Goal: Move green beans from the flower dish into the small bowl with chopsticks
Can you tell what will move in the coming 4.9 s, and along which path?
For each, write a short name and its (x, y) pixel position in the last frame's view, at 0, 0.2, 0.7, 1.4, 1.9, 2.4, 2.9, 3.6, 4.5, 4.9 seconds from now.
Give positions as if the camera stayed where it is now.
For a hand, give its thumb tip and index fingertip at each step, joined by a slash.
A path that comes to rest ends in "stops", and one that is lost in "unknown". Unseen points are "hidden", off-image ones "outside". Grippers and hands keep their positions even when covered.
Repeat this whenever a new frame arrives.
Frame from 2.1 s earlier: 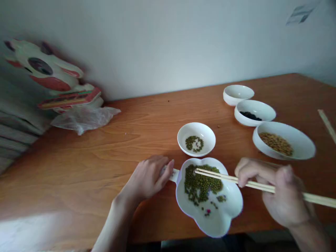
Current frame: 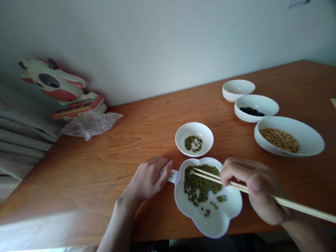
pair of wooden chopsticks: (267, 196) (268, 197) (275, 188) (291, 171) (282, 185) (277, 187) (277, 194) (278, 201) (277, 206) (276, 206)
right hand: (247, 181)/(231, 193) (242, 179)/(229, 193) (302, 169)/(247, 191) outside/(267, 176) (254, 165)/(241, 187) (262, 169)/(242, 191) (257, 175)/(244, 198) (246, 182)/(240, 203) (246, 188)/(237, 205) (256, 193)/(241, 207)

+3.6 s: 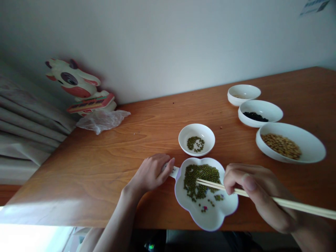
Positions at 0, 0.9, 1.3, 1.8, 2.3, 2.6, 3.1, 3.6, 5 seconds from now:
pair of wooden chopsticks: (269, 199) (267, 203) (266, 203) (266, 202) (268, 200) (271, 177) (272, 179) (273, 191) (269, 199)
right hand: (241, 180)/(235, 199) (240, 185)/(232, 201) (248, 189)/(235, 203) (247, 189)/(235, 204) (261, 185)/(238, 203) (324, 160)/(250, 180) (314, 154)/(254, 183) (260, 172)/(239, 195) (250, 186)/(238, 201)

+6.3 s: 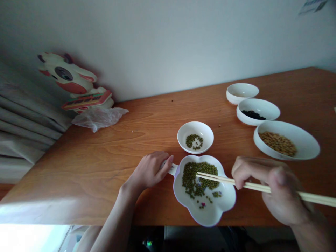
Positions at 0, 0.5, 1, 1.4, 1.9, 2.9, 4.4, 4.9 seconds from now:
pair of wooden chopsticks: (269, 190) (273, 174) (272, 185) (271, 184) (271, 184) (272, 178) (275, 159) (266, 185)
right hand: (278, 175)/(243, 196) (326, 153)/(250, 177) (251, 167)/(235, 186) (247, 167)/(234, 185) (248, 167)/(234, 185) (283, 155)/(243, 181) (316, 135)/(250, 155) (253, 168)/(233, 187)

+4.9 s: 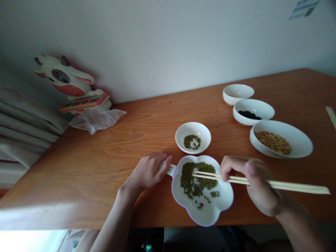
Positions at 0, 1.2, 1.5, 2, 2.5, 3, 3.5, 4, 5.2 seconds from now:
pair of wooden chopsticks: (261, 183) (260, 184) (263, 185) (266, 160) (258, 184) (256, 183) (256, 183) (259, 162) (262, 181)
right hand: (248, 166)/(230, 186) (239, 168)/(227, 185) (243, 167)/(228, 186) (312, 137)/(242, 157) (247, 165)/(229, 187) (242, 165)/(229, 188) (269, 166)/(237, 188) (317, 139)/(245, 161) (253, 163)/(233, 183)

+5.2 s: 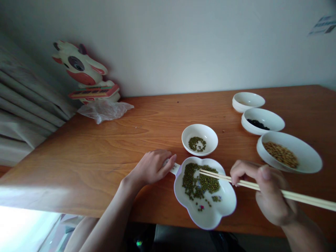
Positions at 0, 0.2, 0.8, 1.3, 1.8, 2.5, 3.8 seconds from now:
pair of wooden chopsticks: (270, 190) (271, 186) (279, 174) (277, 196) (273, 195) (271, 195) (276, 197)
right hand: (263, 172)/(238, 189) (292, 167)/(245, 187) (329, 155)/(257, 172) (271, 174)/(239, 193) (261, 174)/(234, 190) (258, 176)/(235, 192) (263, 177)/(238, 194)

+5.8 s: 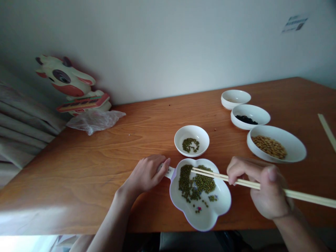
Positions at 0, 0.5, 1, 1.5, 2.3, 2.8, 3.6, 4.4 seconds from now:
pair of wooden chopsticks: (266, 188) (263, 171) (258, 190) (256, 194) (255, 197) (258, 186) (256, 184) (260, 187)
right hand: (267, 171)/(234, 189) (290, 149)/(237, 169) (249, 173)/(229, 195) (245, 177)/(226, 198) (237, 181)/(223, 202) (280, 168)/(237, 192) (257, 168)/(229, 188) (245, 171)/(228, 189)

